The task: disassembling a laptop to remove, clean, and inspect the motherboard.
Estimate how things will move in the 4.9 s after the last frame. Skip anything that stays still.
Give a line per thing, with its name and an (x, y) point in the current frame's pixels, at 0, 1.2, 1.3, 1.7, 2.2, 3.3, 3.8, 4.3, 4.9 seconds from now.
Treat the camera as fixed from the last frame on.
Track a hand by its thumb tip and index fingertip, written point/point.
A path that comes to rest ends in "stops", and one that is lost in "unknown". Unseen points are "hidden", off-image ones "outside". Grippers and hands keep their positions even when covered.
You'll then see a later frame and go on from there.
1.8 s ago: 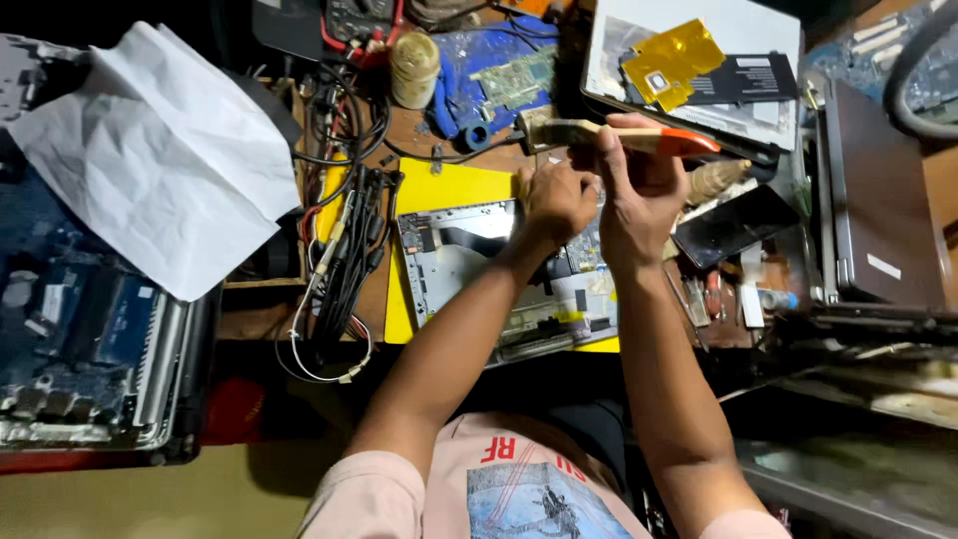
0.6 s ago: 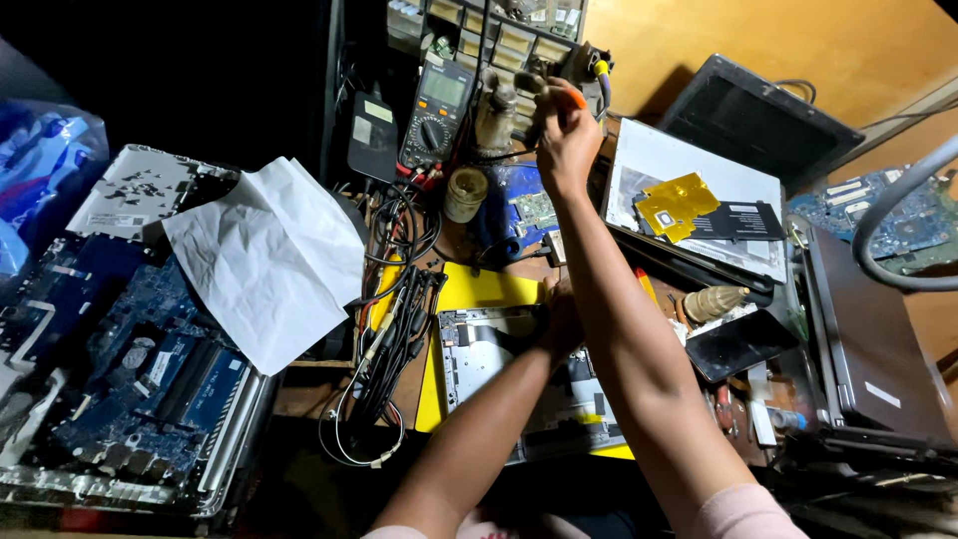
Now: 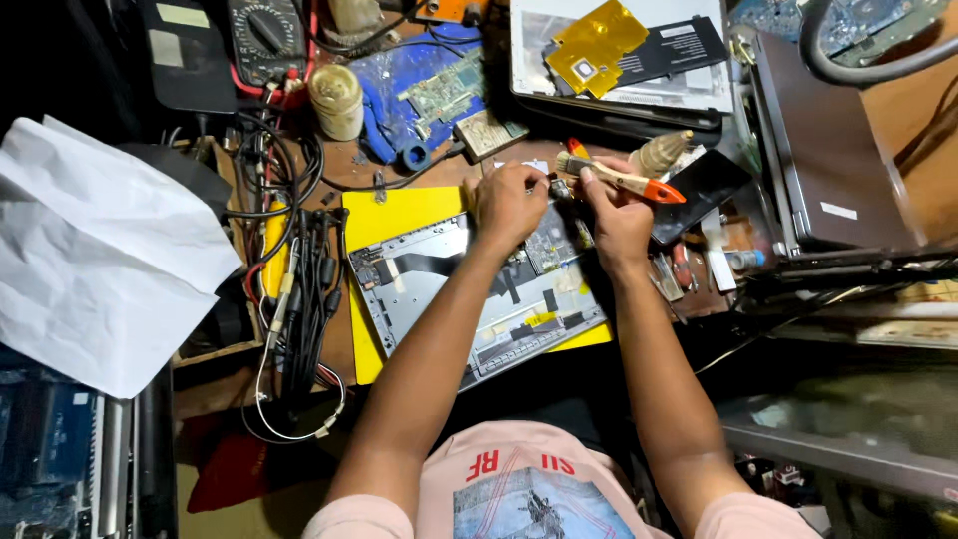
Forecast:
wooden paintbrush with orange-tipped handle: (620, 178) (597, 188) (609, 181) (604, 181) (610, 185) (599, 184) (603, 183) (611, 178) (620, 174)
right hand: (586, 168)/(598, 156) (570, 177)/(584, 167) (572, 175)/(585, 166) (570, 176)/(583, 164) (572, 174)/(587, 164) (571, 180)/(578, 179) (576, 176)/(581, 178) (584, 166)/(588, 164) (587, 164)/(593, 161)

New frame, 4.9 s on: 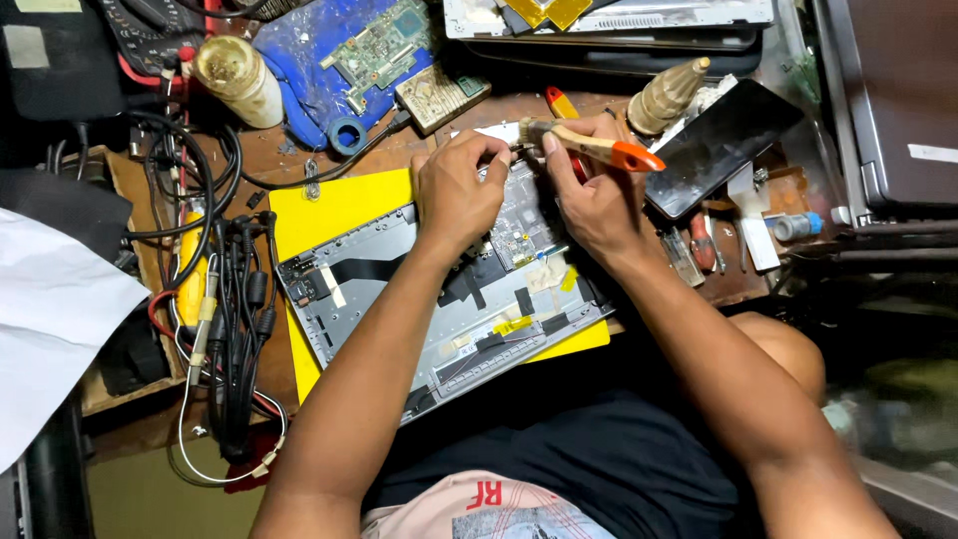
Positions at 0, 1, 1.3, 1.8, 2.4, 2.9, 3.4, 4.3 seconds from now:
wooden paintbrush with orange-tipped handle: (593, 147) (579, 142) (604, 134) (569, 186) (564, 199) (570, 210) (564, 210) (611, 185)
left hand: (508, 157)/(509, 158) (503, 159)/(508, 160) (502, 158)/(505, 158) (507, 149)/(509, 145) (506, 151)/(507, 150) (505, 150)/(506, 149) (510, 146)/(509, 144) (511, 130)/(508, 128)
right hand: (544, 139)/(553, 133) (541, 145)/(555, 129) (561, 132)/(575, 139) (578, 222)/(611, 228) (583, 212)/(591, 191) (681, 128)/(683, 133) (565, 226)/(570, 204) (316, 259)/(299, 247)

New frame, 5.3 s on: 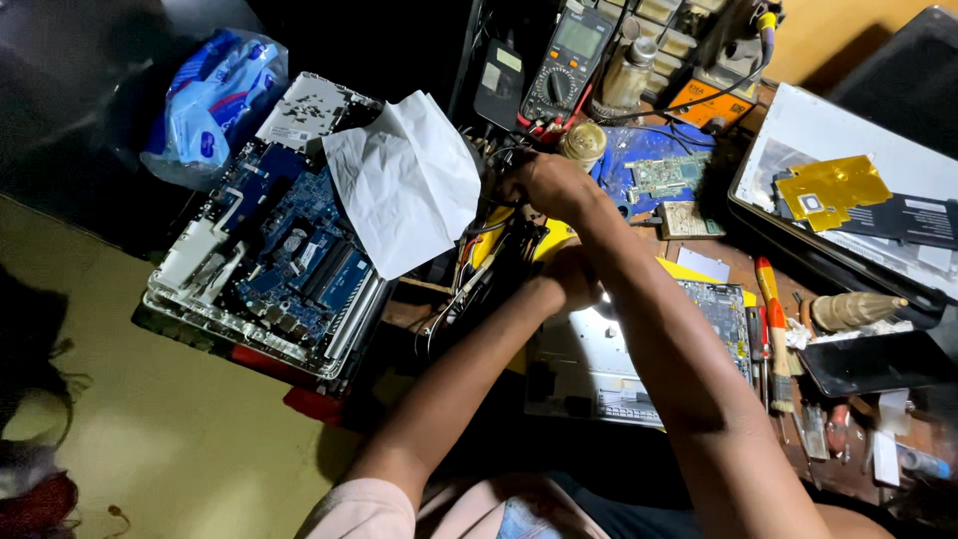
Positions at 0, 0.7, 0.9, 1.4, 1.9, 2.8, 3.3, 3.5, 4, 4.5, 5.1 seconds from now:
yellow utility knife: (491, 235) (486, 233) (489, 229) (612, 165) (793, 326) (799, 331) (779, 314) (787, 324) (762, 330) (758, 345) (743, 349)
left hand: (617, 293)/(605, 278) (596, 283)/(589, 289) (607, 278)/(596, 276) (618, 263)/(614, 252) (789, 298)/(805, 334) (741, 293)/(744, 292) (740, 295)/(736, 294) (739, 294)/(732, 293) (733, 285)/(719, 292) (726, 298)/(719, 303) (726, 301)/(721, 305)
right hand: (517, 185)/(505, 195) (506, 193)/(499, 186) (516, 180)/(506, 178) (675, 121)/(685, 115) (891, 272)/(897, 270) (775, 315)/(787, 306) (757, 305)/(764, 319) (762, 296)/(768, 310) (748, 295)/(749, 307) (771, 301)/(760, 308) (745, 325)/(751, 307)

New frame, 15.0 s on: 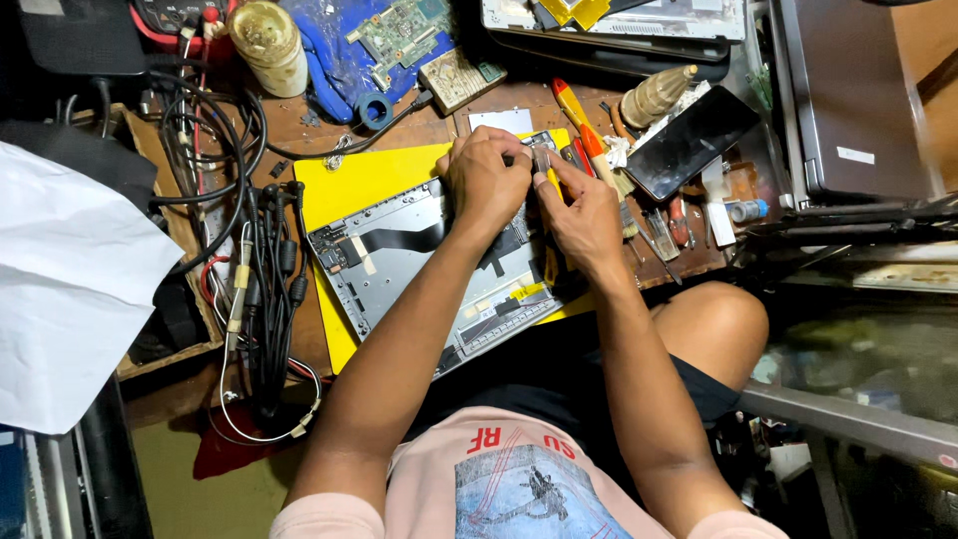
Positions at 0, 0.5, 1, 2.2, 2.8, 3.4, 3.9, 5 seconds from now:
yellow utility knife: (548, 211) (548, 211) (549, 213) (546, 213) (547, 211) (549, 217) (577, 207) (285, 159)
left hand: (521, 160)/(525, 161) (522, 158)/(524, 160) (522, 159)/(524, 161) (522, 159)/(524, 162) (521, 157)/(524, 160) (522, 157)/(524, 159) (522, 138)/(518, 141) (310, 165)/(269, 152)
right hand: (534, 180)/(537, 151) (537, 179)/(540, 152) (532, 181)/(540, 152) (534, 177)/(540, 149) (541, 172)/(548, 147) (538, 179)/(544, 150) (599, 155)/(595, 138) (673, 139)/(638, 136)

